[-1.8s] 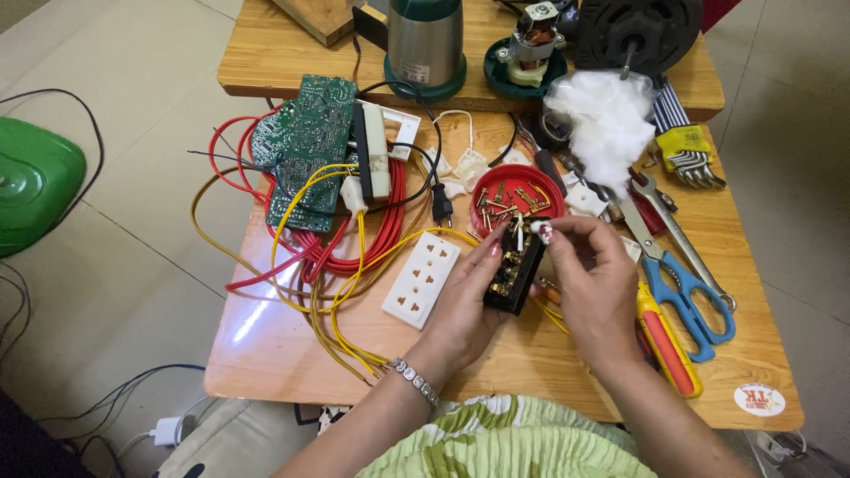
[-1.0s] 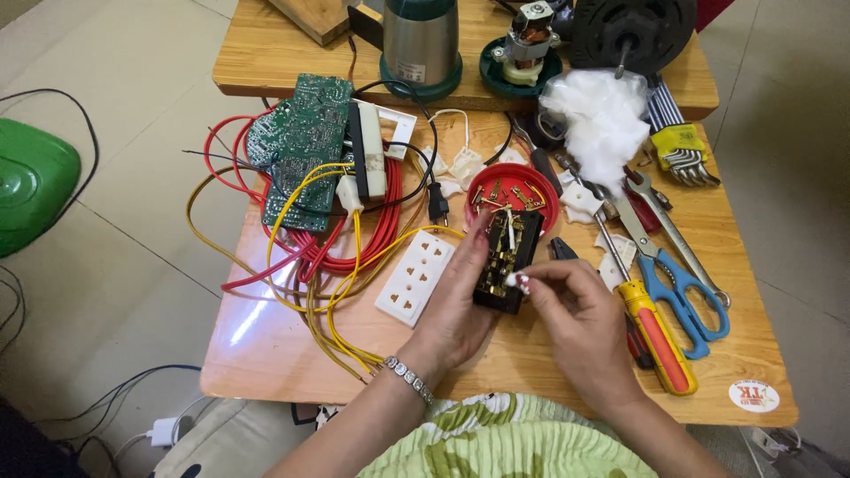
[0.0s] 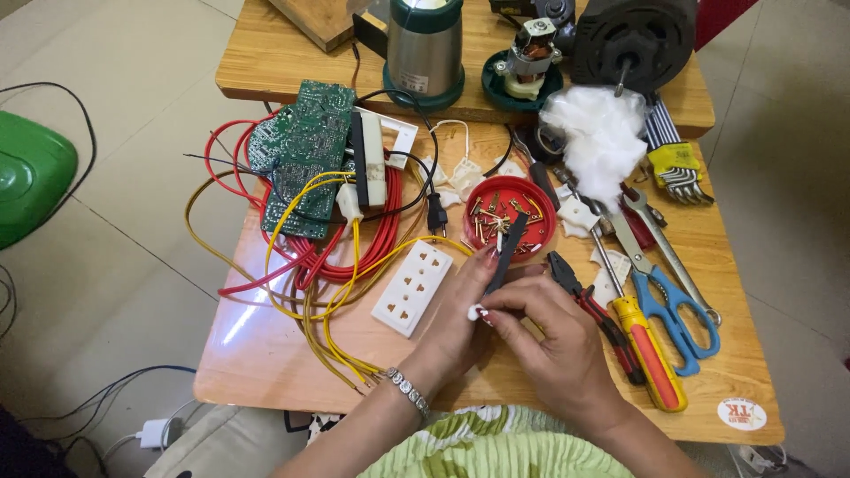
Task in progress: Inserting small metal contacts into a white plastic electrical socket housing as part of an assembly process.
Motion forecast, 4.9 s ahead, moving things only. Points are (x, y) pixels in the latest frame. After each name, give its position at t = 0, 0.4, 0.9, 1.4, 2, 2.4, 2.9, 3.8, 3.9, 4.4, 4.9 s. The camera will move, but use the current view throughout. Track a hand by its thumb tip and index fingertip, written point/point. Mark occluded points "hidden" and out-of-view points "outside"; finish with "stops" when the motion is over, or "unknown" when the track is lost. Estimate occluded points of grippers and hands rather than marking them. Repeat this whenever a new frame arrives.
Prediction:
black plastic socket housing: (503, 258) (500, 261) (492, 259) (493, 259) (490, 259) (490, 258) (506, 264) (519, 275) stops
small white cotton wad: (474, 313) (480, 323) (496, 314) (502, 310) (503, 309) (513, 304) (506, 310) (535, 273) (526, 277) stops
left hand: (490, 259)/(518, 247) (481, 253)/(518, 258) (468, 252)/(519, 265) (474, 256)/(527, 270) (467, 251)/(521, 261) (470, 254)/(523, 256) (497, 262)/(517, 247) (510, 272)/(524, 262) (506, 271)/(519, 254) (492, 261)/(521, 275) (496, 264)/(522, 264)
right hand: (492, 322)/(487, 308) (494, 332)/(489, 319) (507, 329)/(503, 317) (507, 329)/(513, 317) (509, 329)/(514, 314) (526, 319)/(526, 304) (519, 322)/(515, 307) (545, 284)/(547, 274) (537, 291)/(536, 275) stops

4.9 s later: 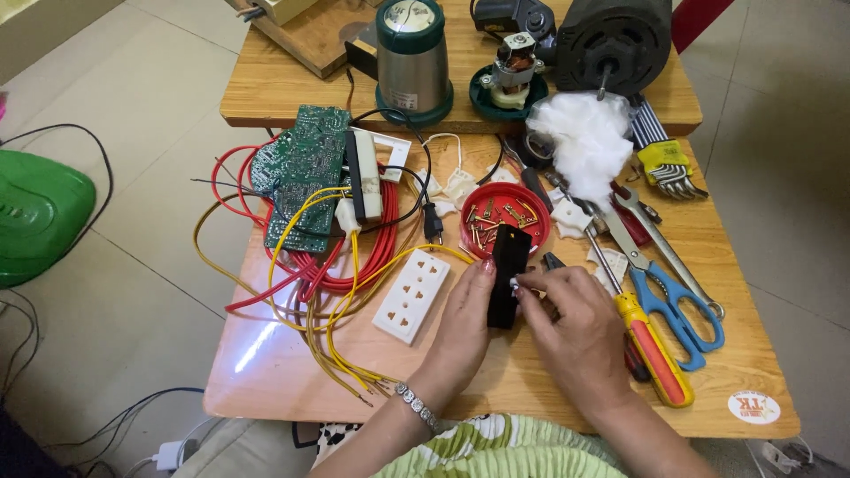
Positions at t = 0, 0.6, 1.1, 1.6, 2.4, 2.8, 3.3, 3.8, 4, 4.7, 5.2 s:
small white cotton wad: (514, 283) (516, 281) (523, 275) (525, 274) (520, 276) (527, 269) (523, 258) (509, 245) (517, 244) (510, 243) (519, 243)
left hand: (487, 269)/(514, 268) (489, 269)/(514, 268) (498, 273)/(518, 268) (501, 274)/(518, 269) (495, 270)/(517, 270) (476, 255)/(506, 257) (473, 255)/(478, 239) (486, 262)/(487, 230) (487, 264)/(485, 231) (495, 265)/(486, 228) (496, 264)/(489, 227)
right hand: (526, 295)/(524, 282) (526, 293)/(529, 282) (535, 286)/(538, 280) (537, 282)/(539, 274) (532, 287)/(535, 280) (538, 280)/(540, 273) (535, 268)/(534, 260) (520, 253)/(519, 245) (528, 252)/(527, 245) (520, 251)/(519, 243) (526, 254)/(526, 245)

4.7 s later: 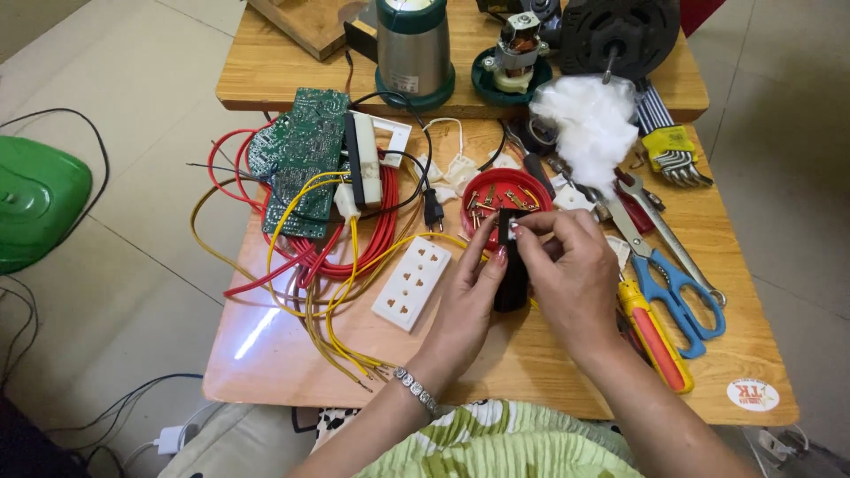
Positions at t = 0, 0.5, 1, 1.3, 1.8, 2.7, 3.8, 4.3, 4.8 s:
left hand: (497, 250)/(489, 213) (499, 249)/(492, 212) (502, 255)/(500, 215) (506, 257)/(504, 216) (509, 260)/(508, 219) (500, 255)/(495, 219) stops
right hand: (523, 236)/(522, 228) (529, 239)/(530, 231) (537, 238)/(535, 238) (532, 239)/(530, 236) (538, 242)/(535, 240) (524, 242)/(524, 235) (527, 237)/(528, 230) (534, 241)/(535, 235) (536, 236)/(535, 229)

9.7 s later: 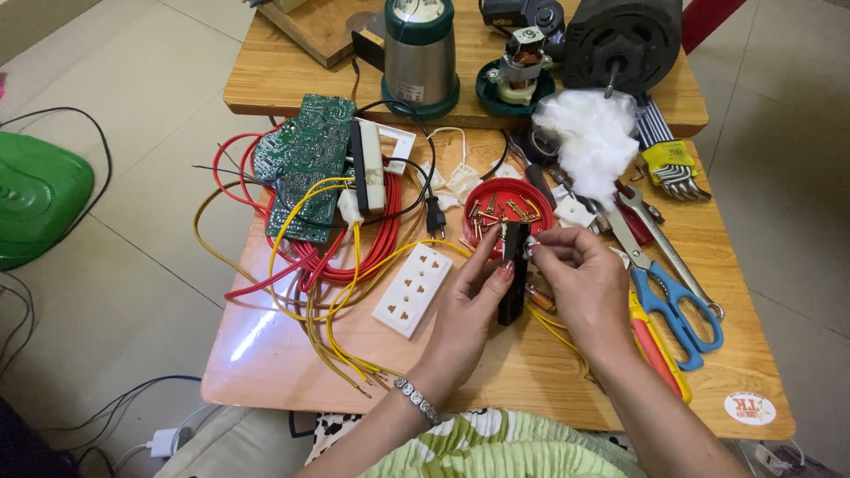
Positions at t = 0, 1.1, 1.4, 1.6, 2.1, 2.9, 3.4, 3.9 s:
black plastic socket housing: (513, 272) (506, 266) (498, 270) (492, 271) (495, 273) (507, 289) (502, 279) (498, 273)
small white cotton wad: (530, 244) (523, 257) (518, 264) (516, 265) (522, 256) stops
left hand: (508, 269)/(495, 228) (519, 276)/(492, 237) (518, 279)/(475, 227) (509, 282)/(454, 222) (513, 298)/(454, 245) (483, 264)/(505, 271) (480, 270)/(492, 250) (474, 271)/(484, 245)
right hand: (531, 255)/(534, 240) (532, 266)/(531, 253) (530, 273)/(524, 258) (527, 276)/(521, 260) (531, 267)/(529, 251) (531, 255)/(530, 241) stops

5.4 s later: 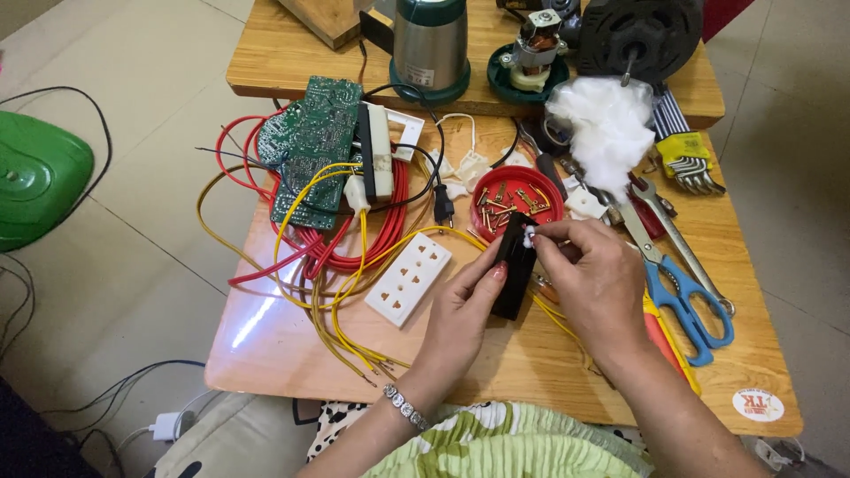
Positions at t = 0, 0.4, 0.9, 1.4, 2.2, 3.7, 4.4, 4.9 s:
small white cotton wad: (529, 236) (529, 234) (528, 234) (524, 235) (527, 241) (511, 268) (512, 275) (510, 276)
left hand: (504, 269)/(504, 237) (507, 271)/(505, 236) (507, 273)/(503, 236) (496, 269)/(492, 232) (498, 269)/(495, 234) (490, 263)/(486, 230) stops
right hand: (540, 244)/(537, 237) (539, 244)/(540, 233) (538, 243)/(536, 236) (535, 245)/(533, 238) (538, 253)/(538, 246) (524, 280)/(519, 270) (522, 283)/(521, 278) (521, 284)/(520, 279)

